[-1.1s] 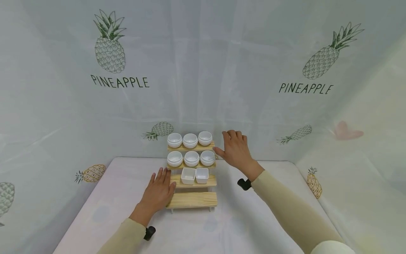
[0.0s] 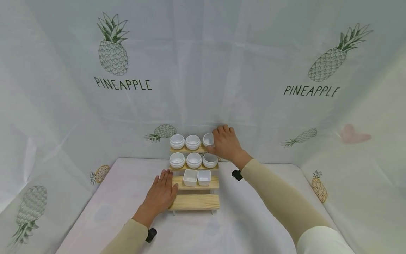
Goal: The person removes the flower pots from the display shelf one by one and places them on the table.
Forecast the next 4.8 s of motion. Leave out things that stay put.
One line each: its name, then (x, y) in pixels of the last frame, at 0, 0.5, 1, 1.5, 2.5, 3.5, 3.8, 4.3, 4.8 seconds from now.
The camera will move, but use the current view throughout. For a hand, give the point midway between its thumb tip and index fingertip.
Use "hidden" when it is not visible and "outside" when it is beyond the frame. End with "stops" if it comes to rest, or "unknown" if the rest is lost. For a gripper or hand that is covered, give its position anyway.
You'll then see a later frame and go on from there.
round white flower pot: (209, 140) (218, 143) (230, 150) (234, 170) (231, 187) stops
right hand: (212, 144) (223, 146) (234, 153) (237, 173) (234, 190) (235, 188) (236, 188) (236, 187) (235, 182)

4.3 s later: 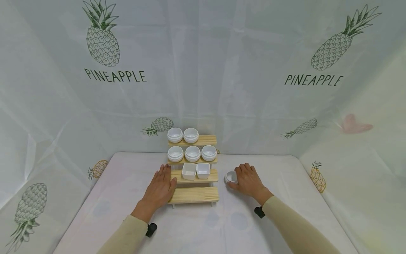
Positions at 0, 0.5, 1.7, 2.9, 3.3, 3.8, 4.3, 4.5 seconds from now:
round white flower pot: (191, 135) (191, 135) (191, 135) (206, 135) (224, 141) (239, 160) (246, 176) (246, 179)
right hand: (235, 181) (235, 176) (197, 139) (210, 139) (228, 144) (243, 164) (251, 179) (251, 182)

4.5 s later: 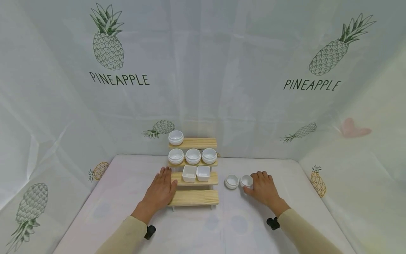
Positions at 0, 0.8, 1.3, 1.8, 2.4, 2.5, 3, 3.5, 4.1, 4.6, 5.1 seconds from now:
round white flower pot: (176, 138) (176, 138) (176, 138) (176, 138) (176, 138) (176, 138) (176, 138) (176, 138) (175, 137) (181, 135) (196, 134)
right hand: (251, 185) (250, 186) (250, 186) (250, 184) (241, 159) (237, 152) (193, 137) (177, 138) (176, 140) (184, 138) (200, 136)

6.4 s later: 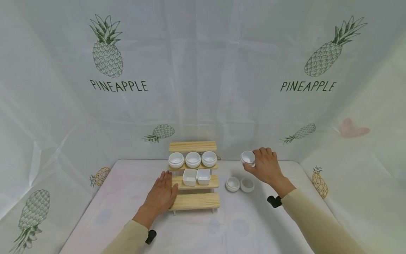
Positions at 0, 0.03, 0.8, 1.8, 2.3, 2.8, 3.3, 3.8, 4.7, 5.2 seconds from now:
round white flower pot: (247, 158) (249, 159) (258, 174) (261, 181) (261, 183) stops
right hand: (252, 162) (253, 163) (263, 177) (266, 185) (266, 188) (266, 190) (266, 187) (248, 170) (211, 161) (215, 161)

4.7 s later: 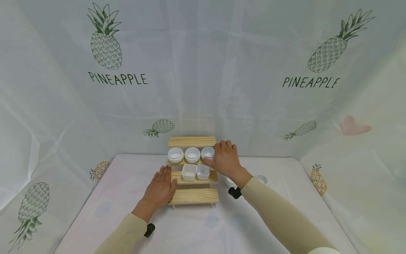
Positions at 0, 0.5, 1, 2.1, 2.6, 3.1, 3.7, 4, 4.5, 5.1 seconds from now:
round white flower pot: (208, 154) (212, 153) (227, 158) (233, 182) (232, 193) (232, 195) stops
right hand: (210, 157) (214, 157) (231, 162) (238, 187) (236, 198) (236, 199) (237, 198) (237, 198) (236, 191) (211, 161)

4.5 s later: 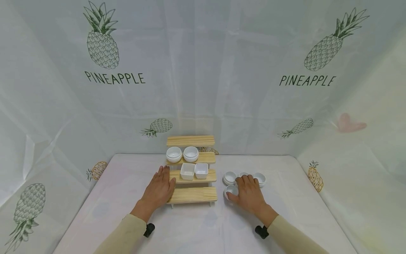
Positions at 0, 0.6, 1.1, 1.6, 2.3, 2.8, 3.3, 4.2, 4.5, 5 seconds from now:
round white flower pot: (190, 154) (190, 154) (190, 154) (190, 153) (196, 151) (212, 152) (232, 159) (248, 185) (248, 190) (248, 192)
right hand: (235, 190) (209, 160) (193, 158) (193, 157) (200, 156) (216, 156) (236, 163) (253, 191) (253, 195) (253, 197)

